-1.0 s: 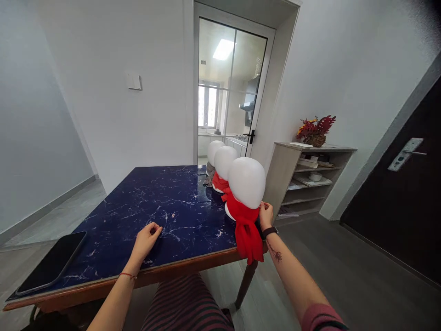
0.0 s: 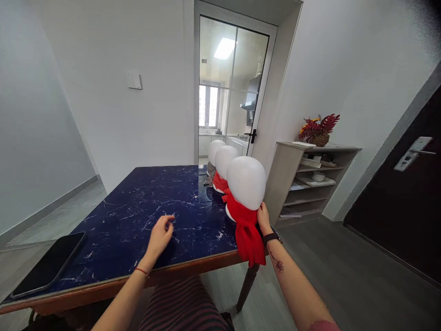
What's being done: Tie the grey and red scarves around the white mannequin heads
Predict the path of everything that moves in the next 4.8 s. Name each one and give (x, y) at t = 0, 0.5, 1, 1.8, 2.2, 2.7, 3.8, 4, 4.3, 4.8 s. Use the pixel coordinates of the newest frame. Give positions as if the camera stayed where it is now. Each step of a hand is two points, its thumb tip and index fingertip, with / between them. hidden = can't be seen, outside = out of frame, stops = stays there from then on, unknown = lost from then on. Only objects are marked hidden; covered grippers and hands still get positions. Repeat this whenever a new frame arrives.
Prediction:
white mannequin head: (246, 183) (243, 183) (211, 174) (170, 168) stops
bright red scarf: (247, 228) (246, 232) (201, 231) (171, 210) (171, 209) (170, 212) (170, 212) (169, 211) (170, 211) (170, 202)
left hand: (172, 224)/(176, 218) (240, 220)/(230, 203) (200, 208)/(195, 193) (162, 196)/(160, 188) (160, 203)/(162, 200) (163, 208)/(168, 204) (162, 209)/(163, 208) (157, 203)/(156, 207) (166, 205)/(167, 201) (159, 202)/(156, 203)
right hand: (257, 204)/(255, 202) (256, 203)/(255, 200) (219, 201)/(221, 194) (182, 188)/(184, 186) (187, 192)/(187, 191) (172, 210)/(168, 202) (173, 211)/(168, 208) (175, 210)/(170, 208) (174, 207)/(170, 206) (179, 199)/(177, 199)

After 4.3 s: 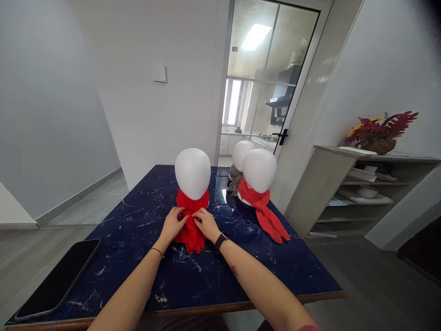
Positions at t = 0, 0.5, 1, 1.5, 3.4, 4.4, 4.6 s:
bright red scarf: (190, 222) (191, 212) (189, 209) (190, 208) (192, 203) (190, 208) (190, 207)
left hand: (186, 216)/(187, 210) (179, 212)/(176, 213) (177, 211)/(177, 206) (174, 208)/(175, 205) (155, 209)/(144, 201) (180, 216)/(183, 209) (181, 214)/(179, 215)
right hand: (195, 219)/(190, 217) (201, 210)/(198, 210) (202, 209)/(199, 209) (212, 205)/(208, 204) unknown

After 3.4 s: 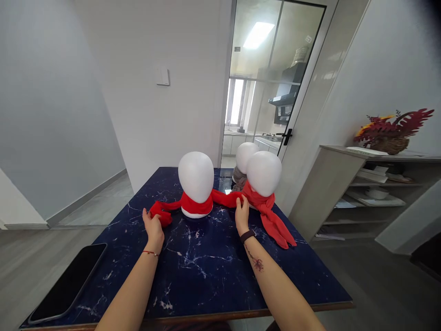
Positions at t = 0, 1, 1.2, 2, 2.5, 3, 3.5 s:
bright red scarf: (196, 206) (193, 211) (194, 211) (193, 211) (199, 220) stops
left hand: (159, 213)/(149, 205) (184, 220)/(187, 212) (185, 218)/(183, 219) (192, 221)/(199, 208) (191, 219)/(195, 212) (197, 220)/(192, 214) (189, 219)/(189, 214)

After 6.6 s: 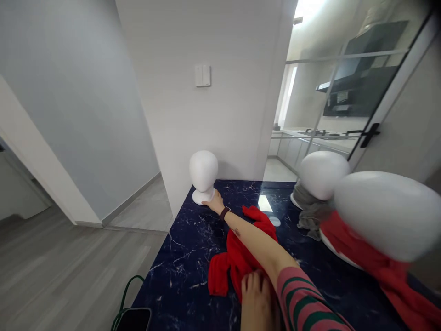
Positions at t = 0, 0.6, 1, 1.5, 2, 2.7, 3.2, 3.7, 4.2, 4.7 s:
bright red scarf: hidden (285, 313) (356, 311) (268, 304) (265, 224) (265, 224) (265, 224) hidden hidden hidden
white mannequin head: (387, 214) (387, 214) (387, 214) (387, 214) (387, 214) (377, 210) (330, 233) (268, 231) (285, 252) (285, 252)
coral red scarf: (382, 271) (382, 271) (382, 271) (382, 271) (382, 271) (390, 275) (321, 305) (283, 292) (290, 301) (287, 297)

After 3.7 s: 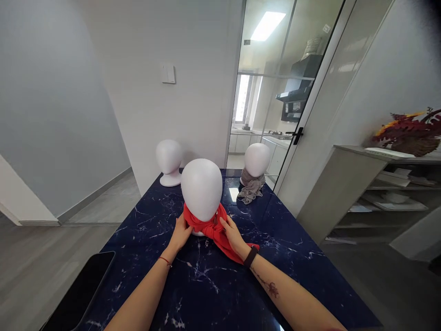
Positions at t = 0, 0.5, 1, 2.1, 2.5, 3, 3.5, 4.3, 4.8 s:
coral red scarf: (215, 232) (216, 234) (216, 233) (209, 231) (205, 242) (203, 245) (226, 231) (211, 223) (207, 230)
left hand: (194, 223)/(194, 208) (204, 233)/(208, 228) (207, 235)/(211, 231) (210, 235)/(209, 239) (203, 231)/(200, 255) (208, 240)/(203, 245) (181, 220)/(180, 225) (188, 228)/(189, 222) (193, 237)/(192, 238)
right hand: (221, 218)/(217, 215) (217, 226)/(219, 224) (217, 226)/(218, 223) (226, 222)/(225, 221) (230, 218)/(230, 216) (231, 216)/(231, 215) (249, 206)/(251, 206) (213, 234)/(213, 217) (214, 234)/(213, 227)

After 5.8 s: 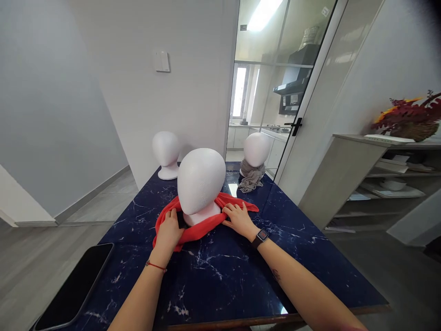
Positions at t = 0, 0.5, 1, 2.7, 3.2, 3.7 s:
white mannequin head: (201, 183) (200, 184) (211, 178) (148, 171) stops
coral red scarf: (202, 229) (202, 238) (197, 236) (213, 199) (199, 210) (201, 209)
left hand: (181, 225)/(179, 211) (190, 224)/(187, 224) (175, 230)/(181, 223) (201, 223)/(209, 212) (188, 207)/(190, 202) (203, 227)/(201, 205)
right hand: (222, 221)/(222, 212) (215, 209)/(221, 193) (203, 202)/(212, 189) (148, 195)/(161, 177) (200, 213)/(201, 199) (204, 210)/(200, 204)

